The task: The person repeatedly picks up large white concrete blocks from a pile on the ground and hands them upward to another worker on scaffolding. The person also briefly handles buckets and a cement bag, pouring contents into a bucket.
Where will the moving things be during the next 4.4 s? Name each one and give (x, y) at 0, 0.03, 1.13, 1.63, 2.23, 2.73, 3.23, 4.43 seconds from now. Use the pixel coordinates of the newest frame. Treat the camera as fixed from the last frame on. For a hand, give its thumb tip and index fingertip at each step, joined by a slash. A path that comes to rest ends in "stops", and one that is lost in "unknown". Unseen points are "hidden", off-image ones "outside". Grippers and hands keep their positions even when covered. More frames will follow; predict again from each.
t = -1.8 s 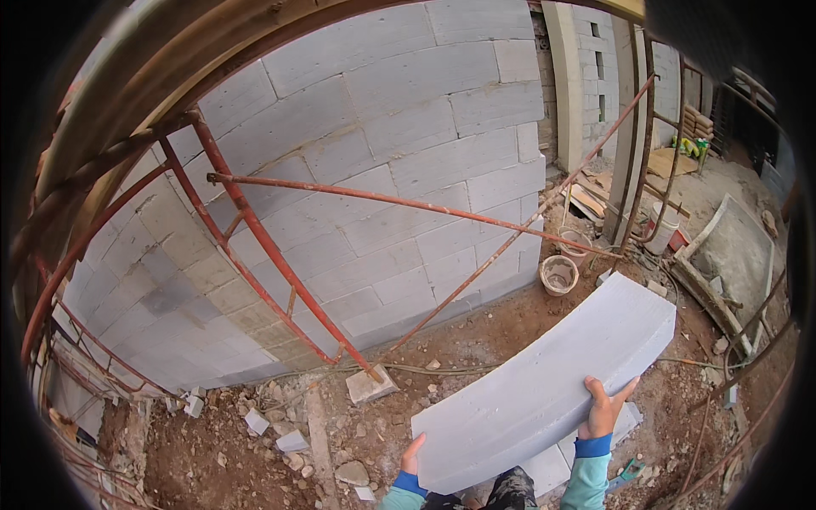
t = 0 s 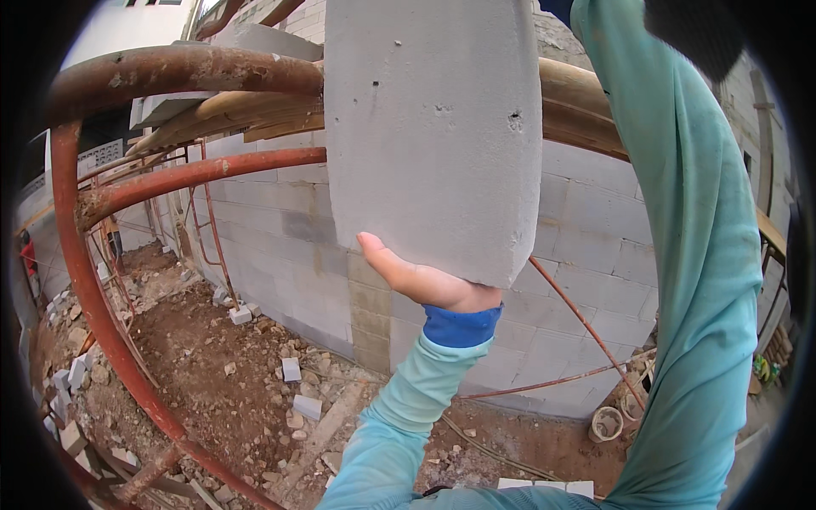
large white concrete block: (433, 134) (433, 136) (454, 120) hidden hidden hidden hidden hidden
large white concrete block: (514, 484) (514, 484) (514, 484) (514, 484) (514, 484) (514, 484) outside outside
left hand: (377, 237)/(393, 183) (384, 238)/(396, 183) (407, 199)/(404, 186) (488, 188)/(459, 163) (470, 473)/(462, 479) (478, 474)/(468, 474) (504, 473)/(496, 473) (504, 490)/(492, 487)
right hand: outside outside (759, 294)/(761, 259) (666, 385)/(669, 375) outside outside outside outside

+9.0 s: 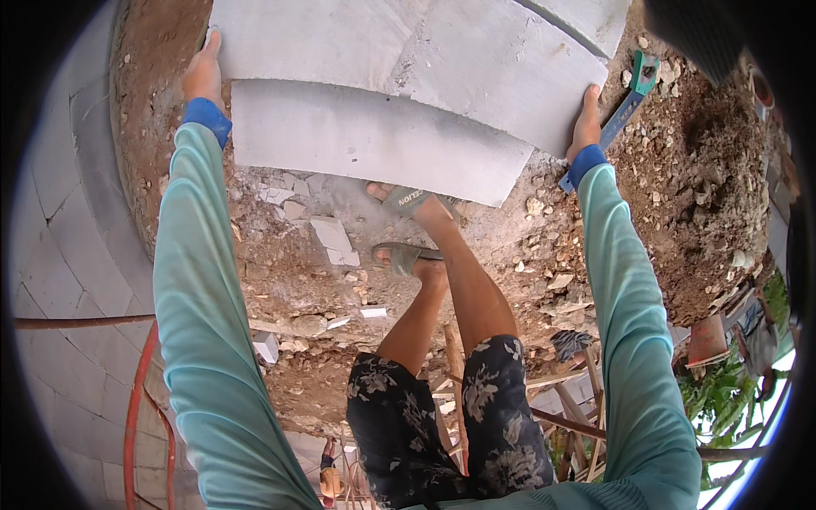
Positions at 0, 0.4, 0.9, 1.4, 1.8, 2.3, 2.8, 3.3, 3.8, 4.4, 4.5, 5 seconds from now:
large white concrete block: (408, 57) (401, 124) (407, 177) (390, 207) (340, 409) hidden hidden hidden hidden hidden hidden hidden
left hand: (216, 38)/(211, 50) (221, 137)/(209, 148) (216, 166)/(219, 198) (256, 229)/(267, 221) (245, 497)/(239, 469) unknown
right hand: (595, 87)/(573, 92) (580, 132)/(569, 146) (573, 144)/(563, 163) (576, 220)/(558, 210) (633, 480)/(625, 416) unknown

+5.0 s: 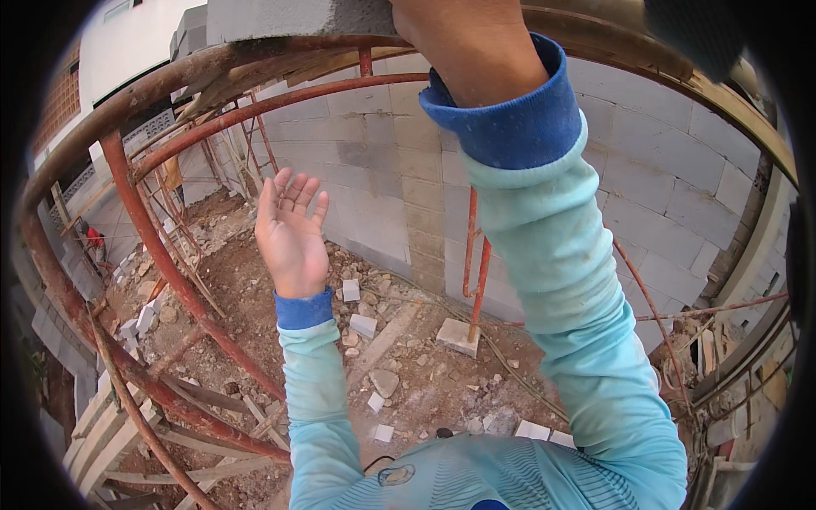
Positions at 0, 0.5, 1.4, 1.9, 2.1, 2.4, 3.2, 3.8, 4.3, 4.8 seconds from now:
large white concrete block: (306, 19) (278, 36) hidden hidden hidden hidden hidden hidden hidden hidden
left hand: (261, 185)/(285, 173) (246, 292)/(254, 275) (199, 264)/(183, 271) (189, 271)/(175, 277) (191, 272)/(181, 279) (190, 271)/(180, 280) (189, 274)/(175, 284) (171, 276)/(156, 290) (319, 305)/(301, 296) (468, 410)/(469, 409)
right hand: outside (307, 11)/outside (498, 415)/(501, 409) (512, 430)/(515, 430) (506, 422)/(509, 422) (507, 423)/(511, 423) (522, 453)/(525, 450) (520, 481)/(524, 480) (520, 461)/(518, 464) outside

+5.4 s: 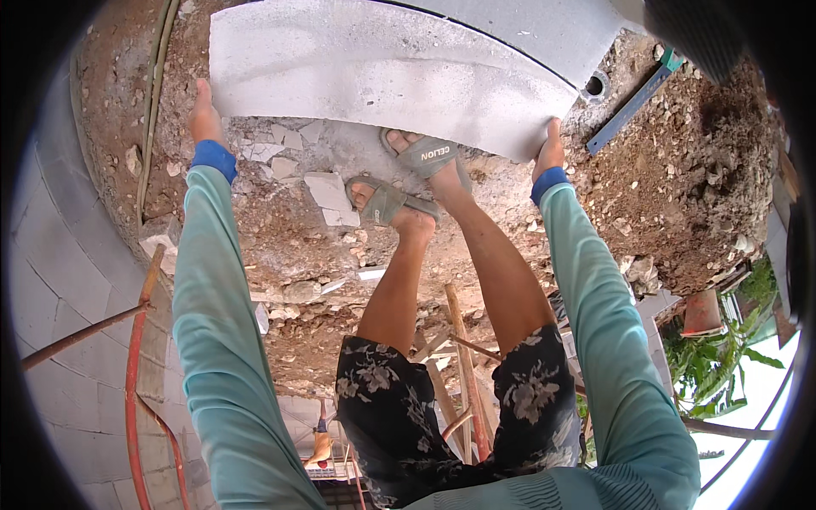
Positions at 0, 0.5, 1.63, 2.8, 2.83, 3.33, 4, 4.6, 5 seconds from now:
large white concrete block: (389, 76) (362, 107) outside hidden hidden hidden hidden hidden hidden
left hand: (199, 84)/(207, 86) (190, 90)/(195, 103) (252, 337)/(266, 297) unknown
right hand: (557, 120)/(542, 127) (582, 123)/(578, 139) (644, 292)/(621, 260) unknown

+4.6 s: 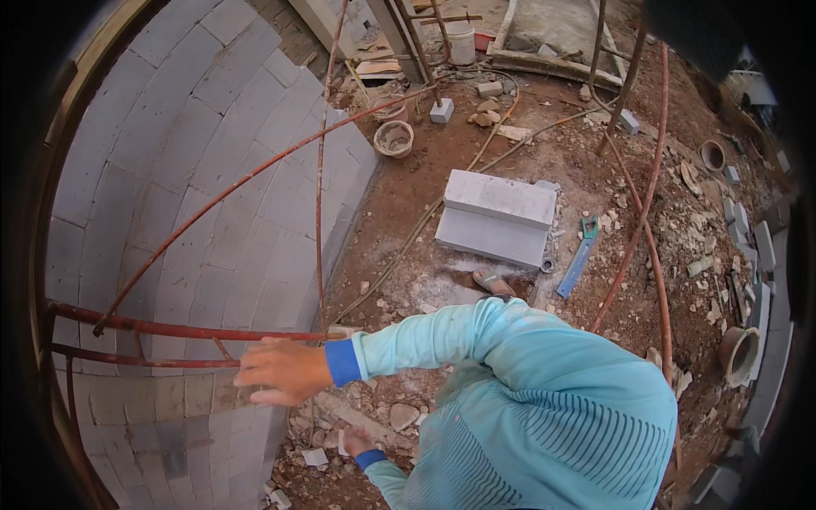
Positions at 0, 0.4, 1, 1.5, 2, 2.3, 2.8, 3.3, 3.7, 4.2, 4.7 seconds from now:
large white concrete block: (500, 200) (500, 200) (500, 200) (502, 202) (502, 222) (503, 223) (494, 236) (417, 246) (247, 290) (52, 383) hidden
left hand: (328, 437)/(322, 432) (410, 415)/(415, 416) (425, 230)/(424, 234) (452, 189)/(444, 195) (450, 201)/(437, 209) (467, 194)/(456, 218) (452, 228)/(441, 243) (369, 291)/(348, 327) (221, 454)/(184, 473) unknown
right hand: (271, 402)/(261, 386) (532, 279)/(530, 287) (574, 229)/(571, 240) (569, 207)/(564, 212) (566, 225)/(563, 234) (565, 228)/(562, 236) (562, 232)/(557, 241) (504, 185)/(490, 195) (426, 130)/(393, 141) (317, 196)/(268, 199) unknown

